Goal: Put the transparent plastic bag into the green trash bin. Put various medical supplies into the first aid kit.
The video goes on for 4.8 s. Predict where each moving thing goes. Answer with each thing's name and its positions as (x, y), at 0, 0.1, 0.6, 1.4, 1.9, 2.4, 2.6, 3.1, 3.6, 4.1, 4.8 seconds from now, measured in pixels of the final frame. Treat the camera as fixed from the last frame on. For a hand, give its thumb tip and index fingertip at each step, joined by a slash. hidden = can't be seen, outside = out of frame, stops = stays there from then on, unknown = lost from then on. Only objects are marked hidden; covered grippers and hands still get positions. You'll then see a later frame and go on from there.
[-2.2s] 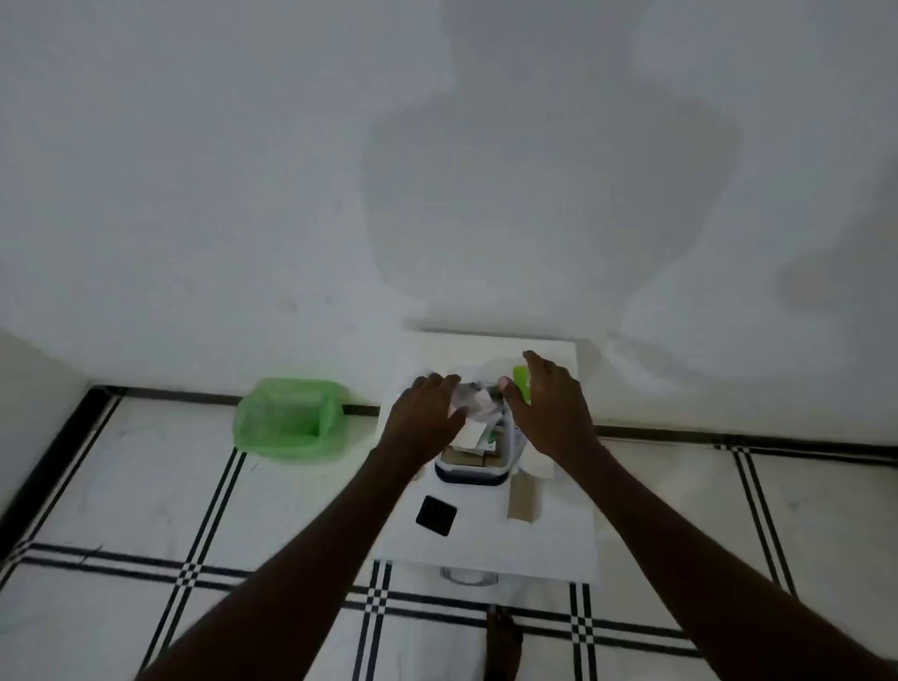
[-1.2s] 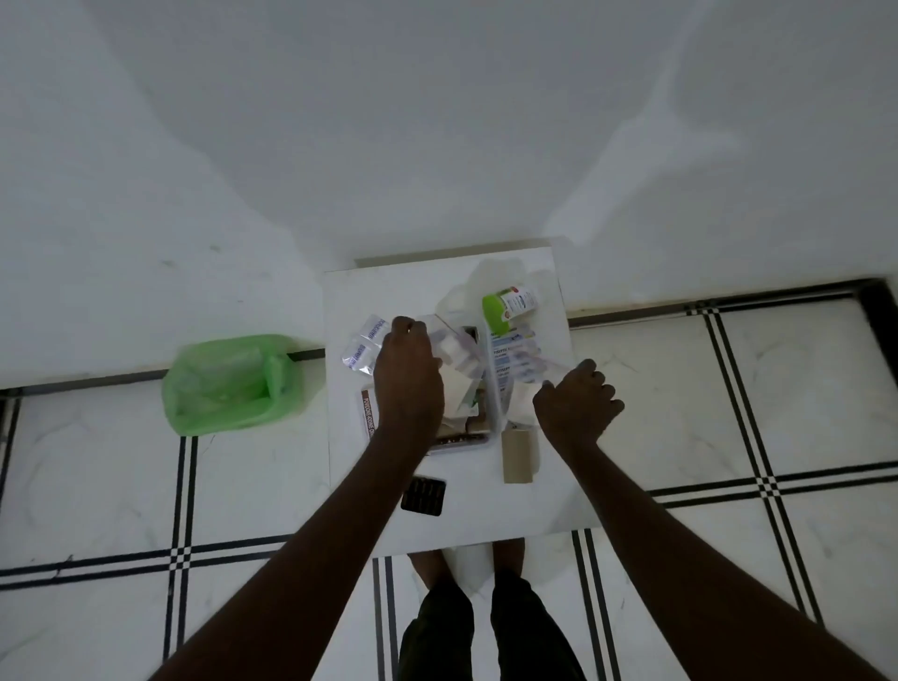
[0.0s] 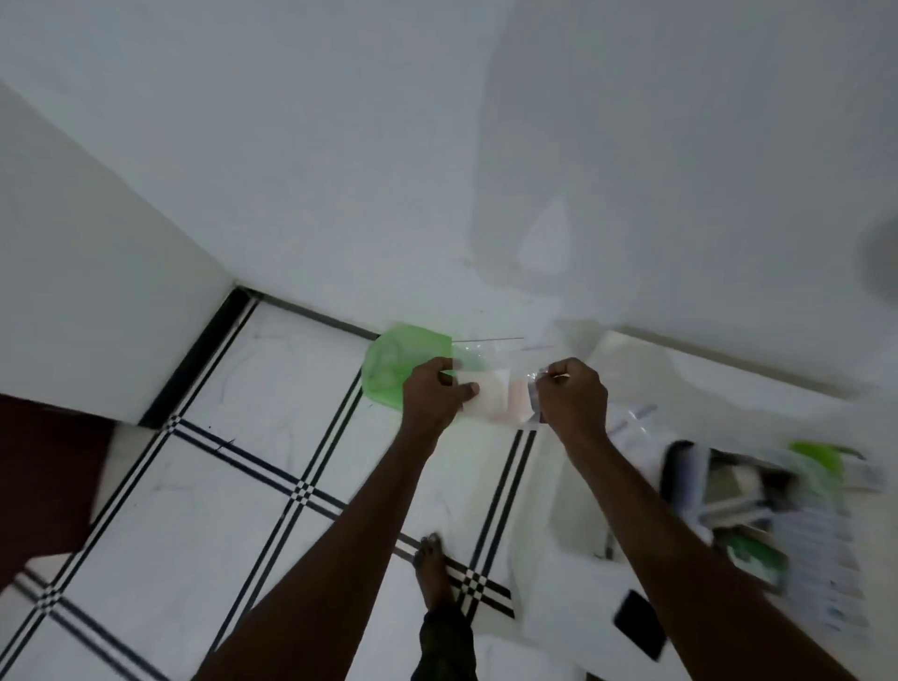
transparent plastic zip bag: (484, 378) (450, 376) (403, 390) hidden hidden hidden hidden hidden hidden hidden hidden
small clear plastic wrapper: (530, 392) (485, 384) (431, 383) hidden hidden hidden hidden hidden hidden hidden hidden
beige bandage roll: (796, 660) (796, 660) (796, 660) (796, 660) (796, 660) (796, 660) (773, 650) (793, 574) (742, 563) (726, 506) (715, 521)
black pill blister pack: (641, 623) (641, 623) (641, 623) (641, 623) (641, 623) (641, 623) (641, 623) (641, 623) (651, 619) (685, 515) (748, 465)
left hand: (474, 393)/(459, 373) (443, 386)/(428, 372) (400, 394)/(390, 396) (410, 336)/(420, 335) (667, 423)/(703, 439) (800, 531)/(810, 543) (777, 534)/(786, 537) (688, 622)/(686, 615) (643, 622)/(647, 607) (674, 518)/(688, 512) (730, 467)/(737, 469)
right hand: (547, 378)/(542, 374) (497, 374)/(492, 373) (427, 394)/(429, 392) (452, 340)/(450, 341) (817, 476)/(790, 468) outside/(826, 614) outside/(789, 621) (755, 587)/(829, 556) (715, 566)/(783, 555) (725, 507)/(764, 526) (757, 573)/(740, 529)

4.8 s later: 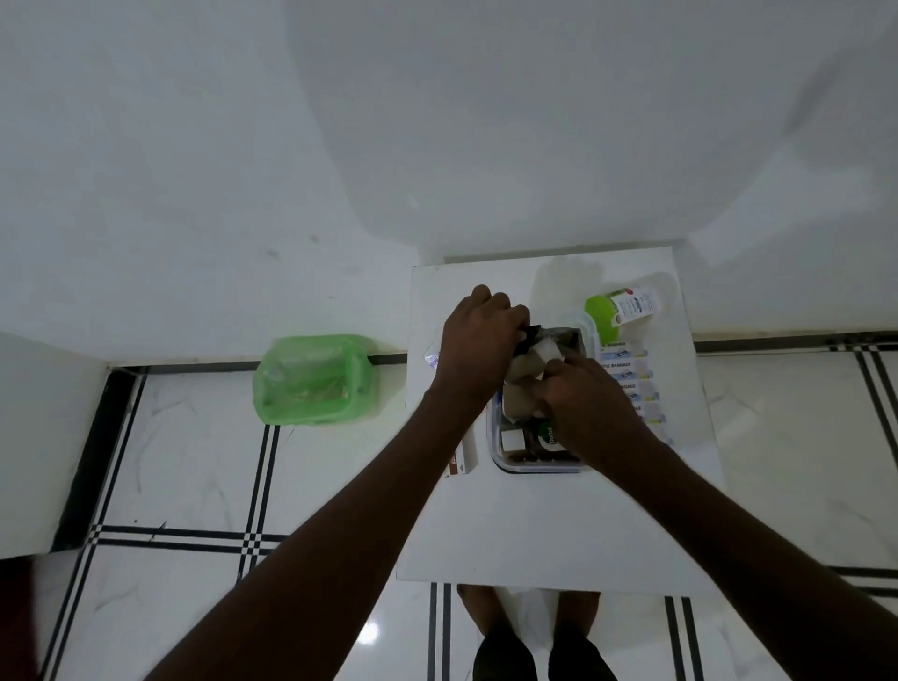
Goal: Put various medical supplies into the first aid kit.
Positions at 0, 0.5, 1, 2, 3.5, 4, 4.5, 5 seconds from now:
cotton swab jar with green cap: (620, 312) (620, 312) (620, 312) (618, 312) (528, 361) (546, 361) (539, 355) (536, 358)
long white ointment box: (459, 455) (459, 455) (459, 455) (459, 455) (429, 400) (605, 371) (596, 353) (576, 366)
left hand: (510, 344)/(514, 344) (520, 341)/(536, 329) (522, 332)/(510, 354) (524, 354)/(529, 319) (449, 416)/(422, 381) (534, 370)/(518, 324) (500, 361)/(502, 343) (510, 375)/(505, 339)
right hand: (564, 429)/(543, 396) (559, 414)/(538, 386) (563, 427)/(542, 393) (629, 349)/(606, 291) (564, 355)/(557, 334) (600, 354)/(617, 335) (585, 356)/(609, 328) (574, 394)/(587, 335)

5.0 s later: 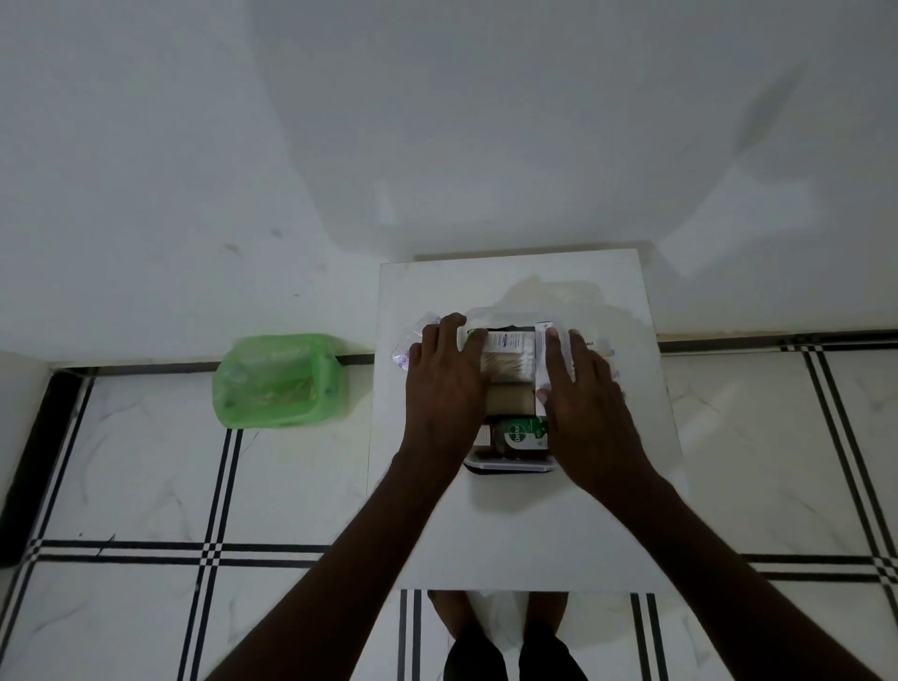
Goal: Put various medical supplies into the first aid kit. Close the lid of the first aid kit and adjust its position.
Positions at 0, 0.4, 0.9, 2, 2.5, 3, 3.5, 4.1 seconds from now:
cotton swab jar with green cap: (505, 357) (486, 355) (486, 355) (486, 355) (486, 355) hidden hidden hidden
silver tablet strip: (404, 354) (417, 349) (429, 345) (517, 382) hidden hidden hidden hidden
strip of antiseptic adhesive bandages: (607, 389) (607, 389) (607, 389) (604, 402) (553, 373) (498, 393) stops
clear plastic first aid box: (512, 395) (512, 395) (512, 395) (512, 395) (512, 395) (513, 390) (479, 371) (500, 372)
black lid with first aid label: (508, 470) (508, 470) (508, 470) (508, 470) (508, 470) (508, 470) (571, 385) (540, 363)
left hand: (479, 375)/(474, 338) (447, 351)/(439, 319) (430, 367)/(410, 348) (478, 376)/(478, 350) (465, 341)/(450, 324) (457, 383)/(460, 383) (423, 373)/(430, 369) (444, 379)/(451, 367)
right hand: (543, 393)/(556, 334) (538, 378)/(556, 327) (455, 383)/(476, 322) (600, 400)/(623, 385) (549, 362)/(561, 338) (593, 371)/(598, 381) (604, 381)/(609, 387) (479, 369)/(483, 352)

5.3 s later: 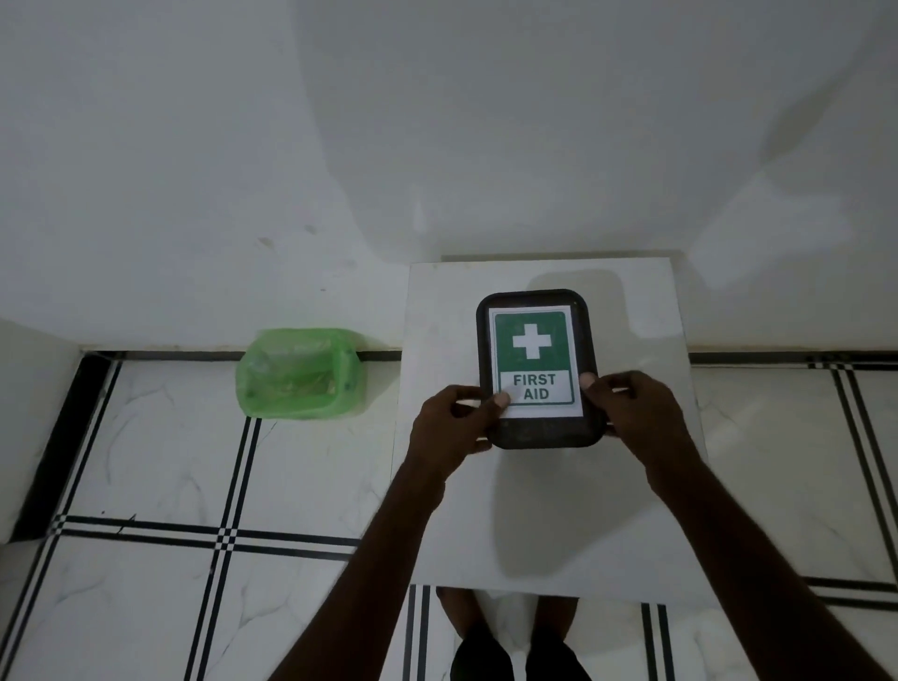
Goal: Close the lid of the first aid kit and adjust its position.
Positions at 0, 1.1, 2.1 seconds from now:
left hand: (503, 398)/(486, 397) (491, 287)/(503, 295) (486, 344)/(499, 341)
right hand: (582, 378)/(597, 390) (574, 278)/(559, 311) (581, 342)/(570, 368)

